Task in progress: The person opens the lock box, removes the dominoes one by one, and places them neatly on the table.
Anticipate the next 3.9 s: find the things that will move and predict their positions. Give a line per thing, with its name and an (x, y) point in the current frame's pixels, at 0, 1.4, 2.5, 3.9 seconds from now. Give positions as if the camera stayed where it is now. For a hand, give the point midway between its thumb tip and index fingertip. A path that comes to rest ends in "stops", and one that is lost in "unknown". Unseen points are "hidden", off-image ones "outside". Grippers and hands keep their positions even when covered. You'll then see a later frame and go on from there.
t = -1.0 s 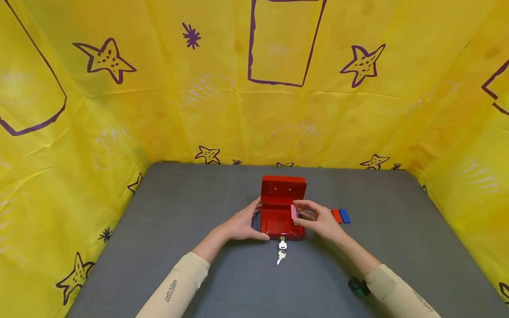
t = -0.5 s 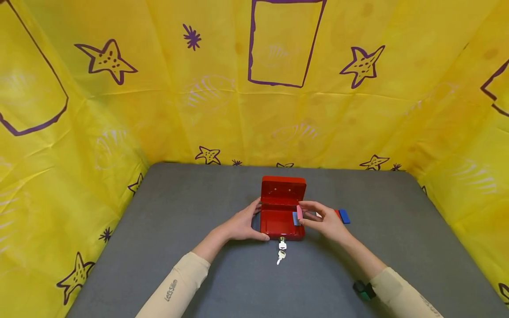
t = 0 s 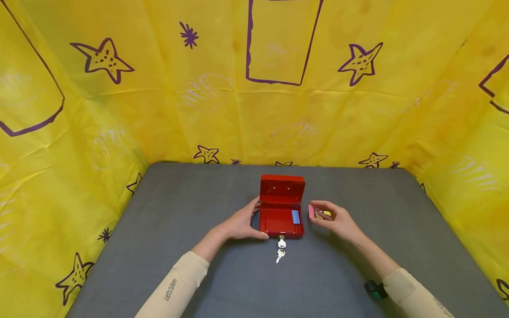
pink domino: (311, 212) (354, 215) stops
right hand: (310, 213) (351, 215) (346, 212) (311, 207)

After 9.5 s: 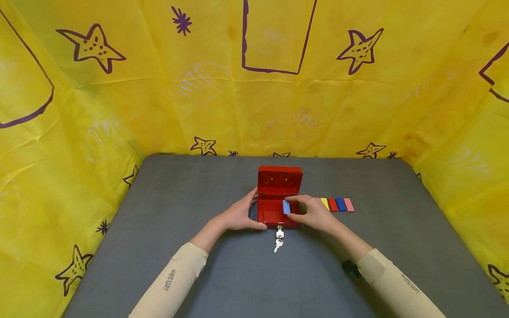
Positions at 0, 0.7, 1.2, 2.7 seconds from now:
light blue domino: (286, 208) (292, 203) (304, 203) (357, 204)
right hand: (284, 209) (291, 205) (304, 205) (357, 204)

